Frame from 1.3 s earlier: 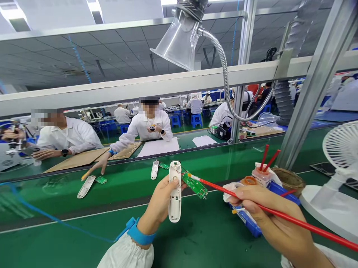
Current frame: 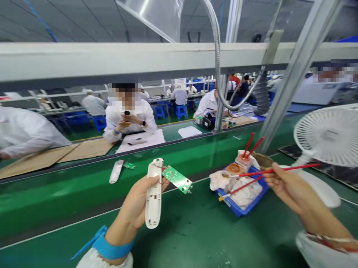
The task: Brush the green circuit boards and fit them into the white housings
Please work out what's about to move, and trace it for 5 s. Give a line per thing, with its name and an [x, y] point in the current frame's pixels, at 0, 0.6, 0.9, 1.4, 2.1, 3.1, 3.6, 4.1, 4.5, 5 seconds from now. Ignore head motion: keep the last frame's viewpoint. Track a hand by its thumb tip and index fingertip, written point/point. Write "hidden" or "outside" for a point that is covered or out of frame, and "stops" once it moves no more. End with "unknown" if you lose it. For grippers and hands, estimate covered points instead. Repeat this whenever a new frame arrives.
red-handled brush: [274, 170] [254, 188] [256, 188] [261, 188] stops
white housing with wired green circuit board: [154, 194] [145, 209] [187, 206] [182, 204] [179, 184] [190, 192] [188, 209] [190, 205] [191, 194] [190, 192]
left hand: [163, 178]/[165, 174] [158, 174]/[161, 170] [184, 195]/[189, 187] [187, 186]/[188, 173] [180, 196]/[192, 180] [195, 198]/[198, 184] [192, 194]/[198, 176] [189, 187]/[195, 178] [186, 191]/[197, 180] [193, 194]/[198, 185]
right hand: [269, 170]/[269, 175] [254, 185]/[272, 200] [230, 189]/[230, 199] [208, 192]/[198, 201] [192, 203]/[189, 188] [197, 184]/[196, 186] [199, 182]/[199, 181] [199, 185]/[198, 182] [197, 186]/[197, 183] [196, 183]/[196, 186]

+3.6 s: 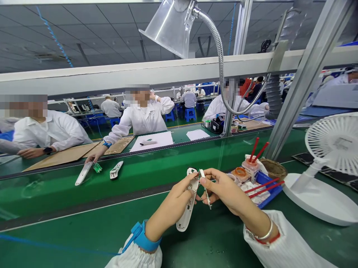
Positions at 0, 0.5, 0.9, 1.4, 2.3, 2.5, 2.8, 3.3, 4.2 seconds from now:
white housing with wired green circuit board: [188, 199] [189, 196] [190, 187] [190, 186] [190, 193] [191, 198] [195, 200] [197, 199] [191, 199]
left hand: [193, 189]/[199, 174] [190, 182]/[197, 176] [188, 186]/[198, 178] [194, 190]/[199, 182] [193, 185]/[188, 165] [189, 178]/[182, 166] [194, 181]/[191, 167] [195, 184]/[191, 167] [194, 181]/[191, 175]
right hand: [199, 178]/[200, 178] [198, 180]/[198, 179] [197, 181]/[198, 180] [197, 179]/[197, 182] [195, 182]/[197, 171] [194, 184]/[197, 172] [195, 187]/[197, 172] [194, 187]/[201, 172] [196, 194]/[190, 177]

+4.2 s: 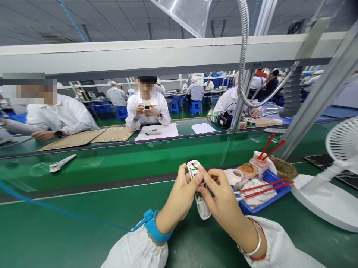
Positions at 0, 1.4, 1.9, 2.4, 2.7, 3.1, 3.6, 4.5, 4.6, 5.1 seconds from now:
white housing with wired green circuit board: [199, 189] hidden hidden [195, 199] [199, 196] [202, 194] [201, 192] [199, 186] stops

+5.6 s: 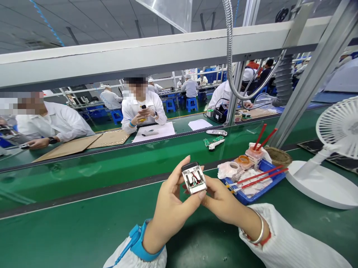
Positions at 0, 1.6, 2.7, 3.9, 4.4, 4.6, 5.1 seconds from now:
red-handled brush: [255, 177] [255, 173] [280, 168] [271, 136] [271, 142] [255, 156] [245, 168]
white housing with wired green circuit board: [194, 181] hidden [79, 166] stops
white housing with wired green circuit board: [216, 144] [216, 144] [189, 148] [171, 145] [171, 146] [175, 143] [169, 145]
right hand: [194, 195]/[184, 183] [257, 176]/[249, 177] [259, 180]/[257, 180] [249, 150]/[260, 136] [251, 152]/[262, 143] [232, 161]/[244, 159] [216, 166]/[221, 169]

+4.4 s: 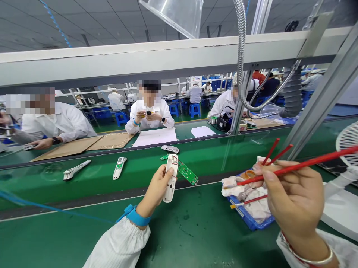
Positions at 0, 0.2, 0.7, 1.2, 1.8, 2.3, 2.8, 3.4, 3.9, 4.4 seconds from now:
red-handled brush: [296, 167] [279, 187] [268, 202] [265, 199] [260, 188] [254, 182] [248, 177] [294, 194] [302, 215] [298, 212]
white housing with wired green circuit board: [170, 178] [176, 184] [171, 187] [167, 179] [172, 166] [155, 156] stops
white housing with wired green circuit board: [170, 149] [170, 149] [170, 149] [170, 149] [170, 149] [136, 149] [130, 152] [175, 205] hidden hidden
left hand: [174, 168]/[175, 169] [180, 171]/[182, 167] [181, 174]/[184, 169] [178, 168]/[181, 165] [177, 158]/[180, 157] [156, 146]/[154, 144] [136, 147]/[136, 147] [175, 167]/[176, 167] [189, 180]/[187, 171] [190, 183]/[190, 176]
right hand: [265, 174]/[280, 164] [242, 183]/[258, 183] [222, 186]/[229, 191] [225, 186]/[231, 188] [225, 175]/[220, 169] unknown

